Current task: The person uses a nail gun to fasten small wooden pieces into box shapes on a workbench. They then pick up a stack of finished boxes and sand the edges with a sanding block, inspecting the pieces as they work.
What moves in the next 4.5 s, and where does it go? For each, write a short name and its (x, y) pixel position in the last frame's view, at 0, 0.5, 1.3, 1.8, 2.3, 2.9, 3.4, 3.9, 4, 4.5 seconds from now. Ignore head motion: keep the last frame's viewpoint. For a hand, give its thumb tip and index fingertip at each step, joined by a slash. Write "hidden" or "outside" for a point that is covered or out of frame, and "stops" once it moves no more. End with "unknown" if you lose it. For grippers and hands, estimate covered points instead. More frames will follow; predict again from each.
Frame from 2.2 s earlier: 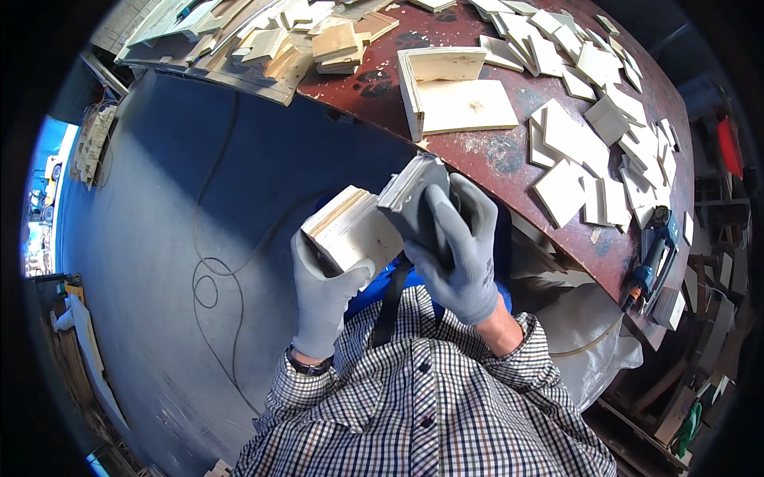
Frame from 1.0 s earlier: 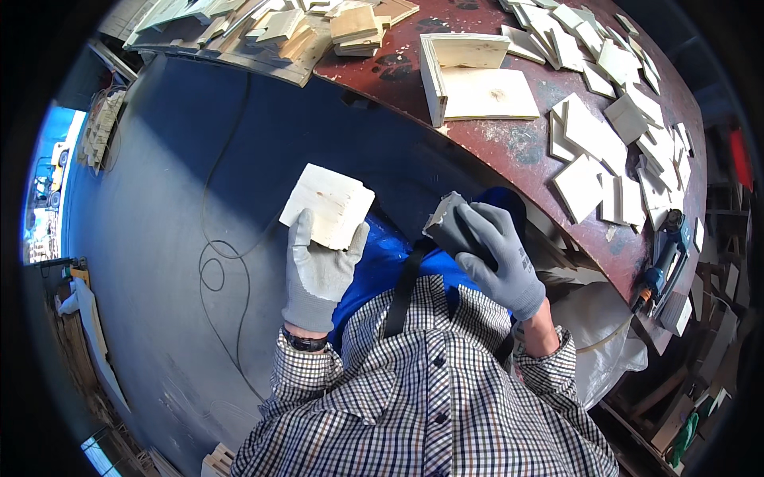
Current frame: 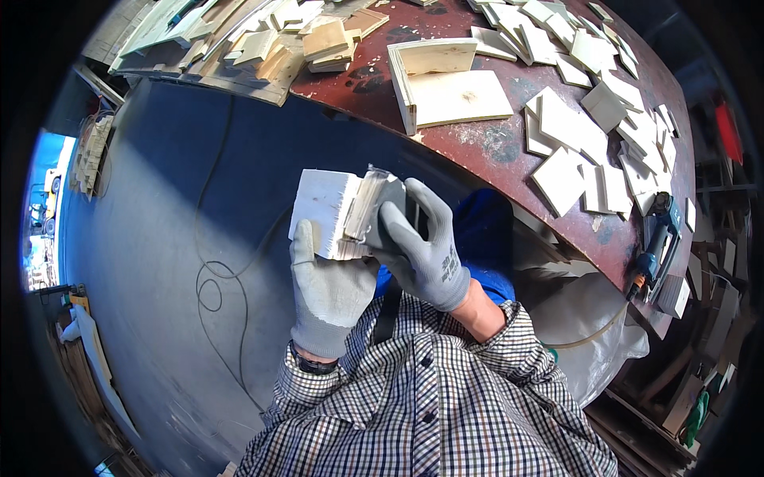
stacked plywood block: (331, 213) (364, 242) (303, 225) (306, 246) (308, 263) (344, 281) (354, 282) (350, 286) (333, 286) (328, 265)
dark gray sanding block: (382, 212) (426, 222) (417, 227) (434, 204) (433, 210) (382, 258) (401, 233) (483, 213) (508, 215) (627, 241)
left hand: (294, 225)/(341, 197) (295, 262)/(331, 214) (251, 252)/(303, 195) (280, 267)/(326, 205) (287, 244)/(351, 209) (294, 261)/(356, 233) (299, 264)/(360, 241) (302, 256)/(381, 225) (308, 253)/(365, 222) (300, 242)/(356, 219)
right hand: (379, 251)/(384, 209) (445, 247)/(430, 191) (416, 272)/(427, 214) (429, 238)/(446, 184) (432, 245)/(453, 185) (389, 325)/(389, 239) (412, 277)/(418, 210) (481, 243)/(503, 192) (503, 243)/(530, 197) (618, 245)/(642, 241)

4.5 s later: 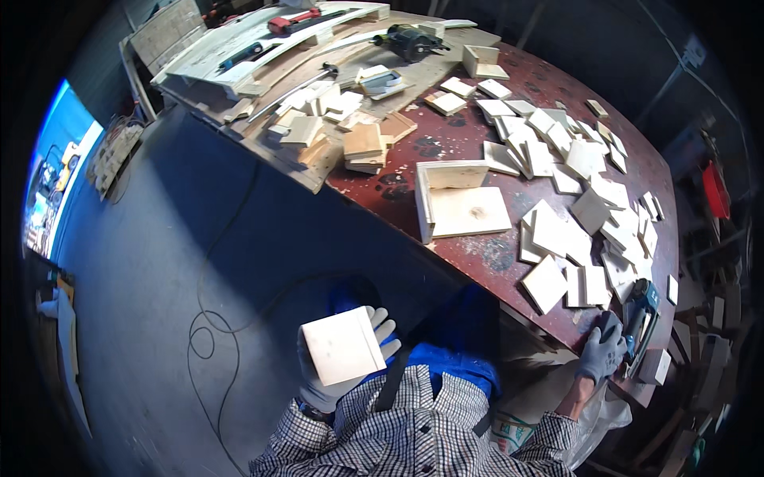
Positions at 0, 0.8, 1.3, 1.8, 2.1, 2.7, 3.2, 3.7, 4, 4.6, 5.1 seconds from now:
stacked plywood block: (343, 346) (397, 298) (424, 320) stops
left hand: (321, 323)/(371, 310) (380, 289)/(392, 276) unknown
right hand: (599, 331)/(622, 324) (400, 302)/(404, 279) (429, 314)/(417, 313) stops

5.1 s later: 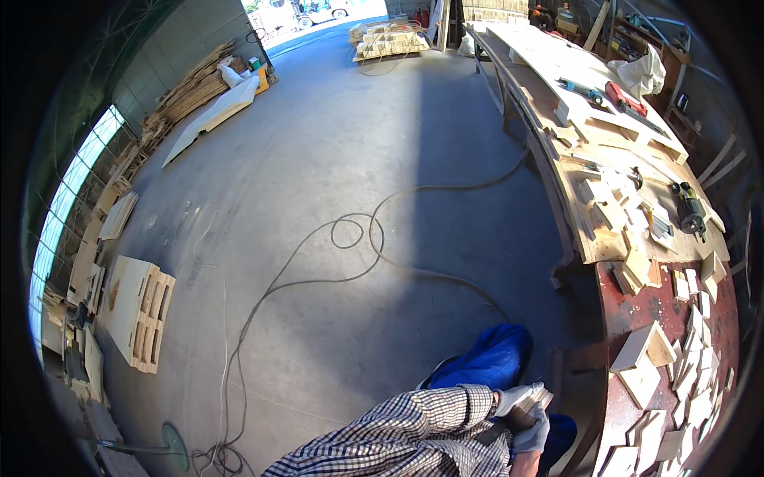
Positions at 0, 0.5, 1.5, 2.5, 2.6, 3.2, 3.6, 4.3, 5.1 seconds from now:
stacked plywood block: (529, 409) (577, 395) (524, 398) stops
right hand: (540, 404)/(534, 398) (587, 403)/(584, 393) (521, 401)/(546, 391) (520, 405)/(552, 390) (520, 405)/(552, 390) (521, 405)/(553, 389) (521, 405)/(553, 389) (520, 406)/(552, 390) (512, 408)/(546, 394)

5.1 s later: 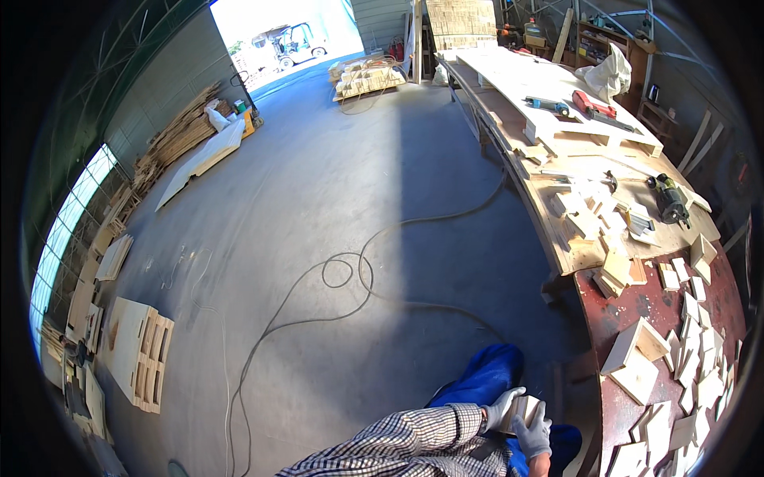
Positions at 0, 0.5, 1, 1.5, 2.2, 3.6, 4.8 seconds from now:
stacked plywood block: (522, 413) (548, 431) hidden hidden hidden hidden hidden
left hand: (525, 389)/(537, 405) (518, 387)/(526, 403) (522, 392)/(515, 394) (512, 382)/(516, 392) (519, 385)/(519, 398) (527, 397)/(532, 409) (529, 395)/(534, 407)
right hand: (512, 421)/(546, 403) (553, 436)/(566, 428) unknown

